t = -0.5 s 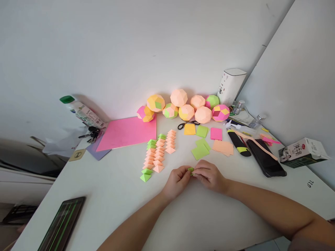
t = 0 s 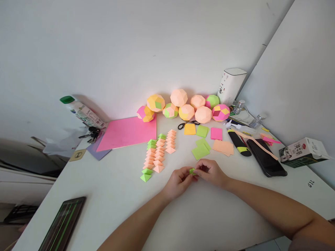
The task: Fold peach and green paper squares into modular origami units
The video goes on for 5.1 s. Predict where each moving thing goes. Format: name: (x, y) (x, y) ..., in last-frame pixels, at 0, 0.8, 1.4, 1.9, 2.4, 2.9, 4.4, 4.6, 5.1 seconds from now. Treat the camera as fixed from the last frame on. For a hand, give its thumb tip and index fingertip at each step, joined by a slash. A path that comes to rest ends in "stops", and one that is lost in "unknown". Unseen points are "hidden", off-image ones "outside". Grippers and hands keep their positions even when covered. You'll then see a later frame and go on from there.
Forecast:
left hand: (195, 174)/(199, 173) (195, 174)/(192, 178) (195, 174)/(191, 180) (194, 171)/(190, 179) (194, 171)/(190, 179) (193, 169)/(194, 174) (191, 168)/(193, 163) (192, 168)/(193, 162) (194, 174)/(197, 163)

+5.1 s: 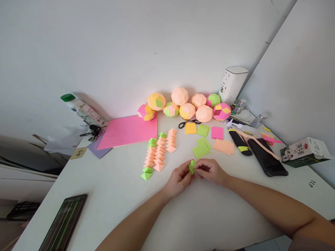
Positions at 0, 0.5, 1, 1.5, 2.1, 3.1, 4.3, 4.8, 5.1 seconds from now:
left hand: (195, 172)/(198, 162) (192, 170)/(192, 159) (194, 175)/(196, 161) (190, 174)/(192, 162) (193, 167)/(191, 172) (194, 173)/(196, 163) stops
right hand: (196, 169)/(196, 171) (197, 171)/(195, 167) (198, 175)/(197, 175) (200, 170)/(198, 168) (196, 173)/(197, 172) (195, 173)/(194, 176) (199, 175)/(201, 176) stops

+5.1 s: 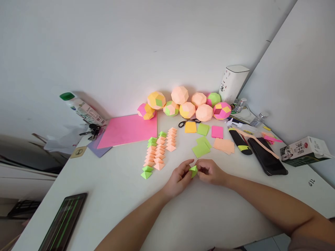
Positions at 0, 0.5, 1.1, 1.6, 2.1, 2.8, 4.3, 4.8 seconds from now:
green folded origami unit: (194, 171) (192, 172) (191, 166) (190, 166) (190, 166) (189, 165) (190, 163) (170, 155)
left hand: (193, 171)/(195, 161) (190, 167)/(193, 161) (186, 162)/(190, 163) (186, 161)/(188, 162) (186, 161)/(187, 163) (185, 161)/(186, 161) (194, 184)/(184, 187) (199, 187)/(192, 193)
right hand: (199, 174)/(202, 175) (198, 170)/(192, 169) (197, 167)/(192, 167) (196, 167)/(196, 170) (196, 167)/(197, 170) (196, 168)/(196, 170) (196, 164)/(198, 167) (178, 152)/(178, 155)

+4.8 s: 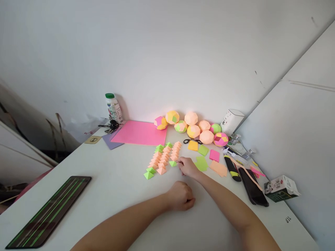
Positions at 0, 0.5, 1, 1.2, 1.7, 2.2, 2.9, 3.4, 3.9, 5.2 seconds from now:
green paper square: (200, 166) (200, 166) (197, 167) (197, 167) (196, 167) (188, 171) stops
left hand: (192, 200)/(185, 204) (193, 200)/(187, 204) (192, 198)/(185, 202) (194, 190)/(184, 197) (188, 172)/(186, 184) (187, 169)/(188, 169) (190, 175)/(189, 177) stops
right hand: (179, 164)/(178, 167) (179, 161)/(177, 163) (200, 174)/(195, 165) (200, 172)/(195, 168) (199, 172)/(194, 169) (194, 176)/(188, 177) (191, 175)/(191, 176) stops

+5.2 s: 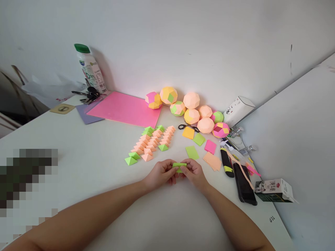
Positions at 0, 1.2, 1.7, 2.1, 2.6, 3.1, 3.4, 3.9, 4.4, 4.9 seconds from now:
left hand: (180, 166)/(179, 170) (182, 171)/(176, 176) (180, 172)/(175, 177) (180, 170)/(176, 174) (179, 171)/(175, 175) (176, 159)/(174, 164) (178, 163)/(176, 167) (178, 164)/(177, 166) (176, 162)/(178, 164) (174, 164)/(175, 159)
right hand: (182, 167)/(181, 165) (182, 167)/(182, 168) (181, 172)/(180, 161) (185, 169)/(185, 158) (182, 169)/(182, 160) (182, 168)/(182, 165) (181, 167)/(181, 167) (181, 169)/(180, 166) (180, 171)/(179, 164) (184, 168)/(178, 164)

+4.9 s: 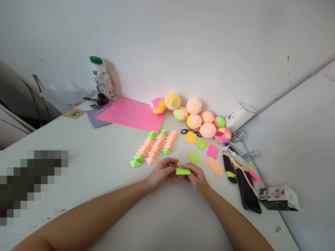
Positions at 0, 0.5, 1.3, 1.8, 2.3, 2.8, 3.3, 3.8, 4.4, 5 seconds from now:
left hand: (177, 168)/(178, 163) (180, 167)/(178, 164) (180, 164)/(180, 166) (181, 165)/(179, 167) (181, 164)/(176, 169) (185, 173)/(183, 170) (182, 168)/(178, 172) (181, 164)/(177, 171) (183, 166)/(179, 173) (184, 170)/(182, 173)
right hand: (187, 172)/(181, 168) (189, 175)/(181, 169) (186, 176)/(179, 168) (185, 176)/(179, 169) (184, 174)/(180, 172) (183, 179)/(182, 163) (187, 171)/(182, 170) (188, 173)/(188, 165) (183, 175)/(183, 174) (184, 173)/(183, 175)

